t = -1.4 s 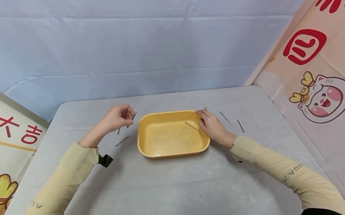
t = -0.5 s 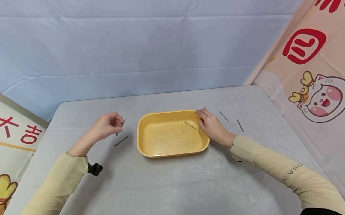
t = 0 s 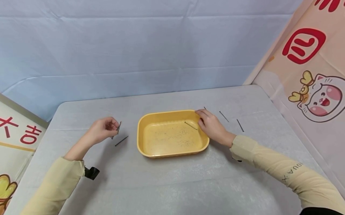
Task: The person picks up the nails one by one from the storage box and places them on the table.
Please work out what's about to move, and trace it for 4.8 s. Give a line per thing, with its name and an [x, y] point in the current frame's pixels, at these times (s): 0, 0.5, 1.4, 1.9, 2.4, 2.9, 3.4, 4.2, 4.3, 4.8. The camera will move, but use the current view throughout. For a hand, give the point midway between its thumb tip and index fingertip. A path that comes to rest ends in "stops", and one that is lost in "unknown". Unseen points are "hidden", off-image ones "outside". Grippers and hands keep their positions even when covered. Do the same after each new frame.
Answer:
dark metal nail: [115, 131] [110, 134] [105, 140] [103, 143] [102, 145] stops
left hand: [121, 130] [115, 133] [110, 138] [108, 141] [107, 144] [106, 141] [109, 137] [112, 130] [112, 129] [116, 125]

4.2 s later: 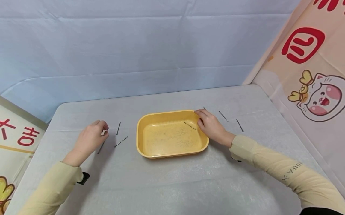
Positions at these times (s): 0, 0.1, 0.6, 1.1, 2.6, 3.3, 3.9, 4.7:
left hand: [111, 131] [111, 130] [115, 126] [123, 121] [146, 113] [156, 110] [163, 108] [171, 106]

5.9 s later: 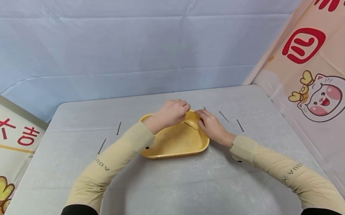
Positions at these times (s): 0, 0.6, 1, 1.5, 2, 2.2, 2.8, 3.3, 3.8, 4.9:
dark metal nail: [191, 126] [191, 126] [191, 126] [191, 126] [193, 127] [193, 128] [191, 131] [190, 130] [188, 126] [183, 121]
left hand: [187, 111] [193, 117] [192, 123] [195, 125] [195, 126] [195, 126] [192, 129] [193, 129] [190, 127] [187, 122]

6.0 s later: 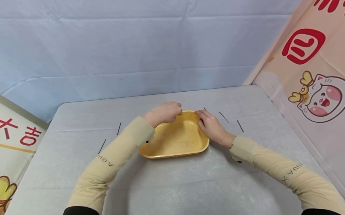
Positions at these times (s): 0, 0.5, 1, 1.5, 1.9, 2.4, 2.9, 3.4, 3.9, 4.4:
dark metal nail: [178, 114] [176, 112] [172, 111] [169, 109] [164, 107] [157, 105] [150, 102] [142, 102] [139, 103] [136, 104]
left hand: [180, 116] [176, 112] [173, 111] [170, 110] [164, 108] [157, 106] [152, 104] [146, 104] [143, 105] [140, 106]

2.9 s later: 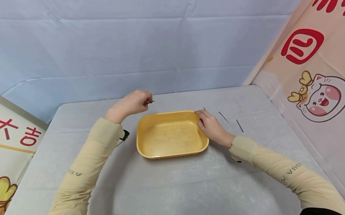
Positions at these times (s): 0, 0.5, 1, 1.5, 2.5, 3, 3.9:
dark metal nail: [149, 103] [142, 103] [138, 104] [136, 104] [131, 114] [130, 117] [131, 121]
left hand: [152, 105] [145, 105] [143, 106] [140, 107] [137, 113] [135, 117] [136, 120]

